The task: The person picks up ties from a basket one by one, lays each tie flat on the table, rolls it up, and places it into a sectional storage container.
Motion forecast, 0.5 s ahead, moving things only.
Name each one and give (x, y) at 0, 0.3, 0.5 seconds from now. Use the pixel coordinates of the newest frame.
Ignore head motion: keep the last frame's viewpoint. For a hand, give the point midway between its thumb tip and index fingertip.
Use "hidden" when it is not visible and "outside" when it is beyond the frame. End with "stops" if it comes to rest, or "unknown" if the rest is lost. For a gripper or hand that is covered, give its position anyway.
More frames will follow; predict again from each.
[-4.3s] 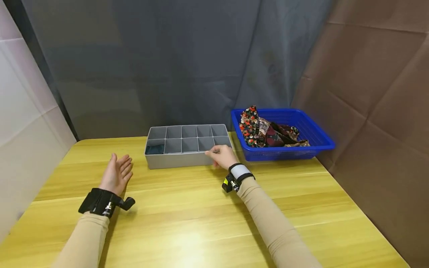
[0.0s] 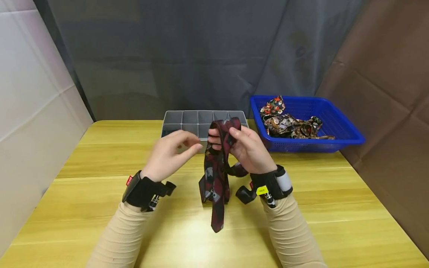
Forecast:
left hand: (206, 146) (224, 154) unknown

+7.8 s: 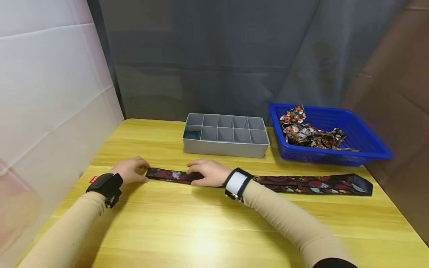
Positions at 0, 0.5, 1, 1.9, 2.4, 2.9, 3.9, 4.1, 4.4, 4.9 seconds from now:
dark red patterned tie: (260, 182) (258, 184) (268, 184) (270, 183) (269, 184) (268, 183) (279, 183) (283, 183) (282, 183) (279, 183)
left hand: (154, 175) (150, 179) (160, 169) (181, 180) (180, 180) (178, 178) (199, 168) (205, 172) (206, 178) (203, 181)
right hand: (195, 179) (171, 183) (180, 183) (192, 181) (191, 182) (190, 183) (206, 186) (216, 184) stops

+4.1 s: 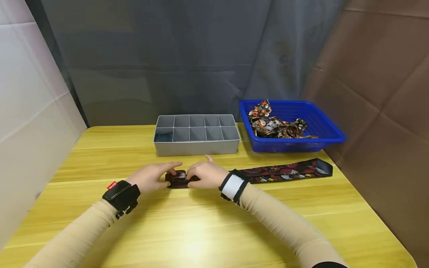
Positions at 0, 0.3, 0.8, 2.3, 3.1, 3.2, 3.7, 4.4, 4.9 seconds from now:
dark red patterned tie: (255, 175) (254, 175) (251, 175) (243, 177) (244, 175) (244, 175) (244, 175) (238, 175) (232, 176)
left hand: (180, 174) (182, 179) (179, 183) (172, 174) (184, 182) (183, 178) (180, 181) (169, 183) (169, 167)
right hand: (192, 184) (190, 184) (190, 185) (182, 190) (191, 186) (191, 186) (192, 185) (185, 187) (177, 185)

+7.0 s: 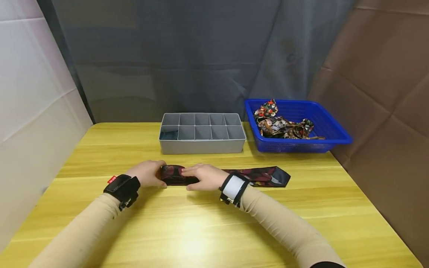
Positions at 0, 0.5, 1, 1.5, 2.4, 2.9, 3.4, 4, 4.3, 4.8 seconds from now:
dark red patterned tie: (177, 175) (175, 169) (199, 172) (202, 174) (195, 174) (194, 174) (178, 170) (199, 169) (209, 170) (208, 172)
left hand: (171, 178) (178, 165) (199, 174) (203, 177) (195, 177) (189, 174) (175, 167) (202, 168) (213, 176) (215, 177)
right hand: (189, 181) (188, 181) (211, 178) (215, 185) (206, 177) (205, 178) (190, 179) (207, 181) (219, 176) (217, 174)

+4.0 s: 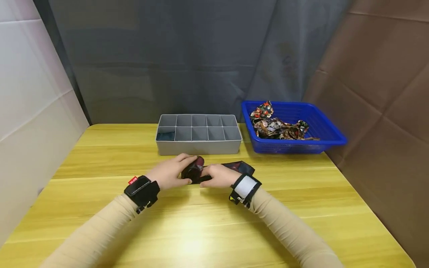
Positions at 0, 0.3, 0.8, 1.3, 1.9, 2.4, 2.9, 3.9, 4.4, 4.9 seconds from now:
dark red patterned tie: (195, 170) (205, 171) (205, 173) (195, 173) (187, 166) (211, 168) (210, 170) (201, 166) (199, 166) (205, 165)
left hand: (198, 169) (209, 177) (211, 178) (188, 174) (187, 162) (215, 172) (211, 180) (206, 169) (200, 166) (205, 161)
right hand: (204, 182) (215, 177) (213, 175) (209, 177) (197, 158) (216, 163) (220, 165) (209, 170) (208, 177) (216, 161)

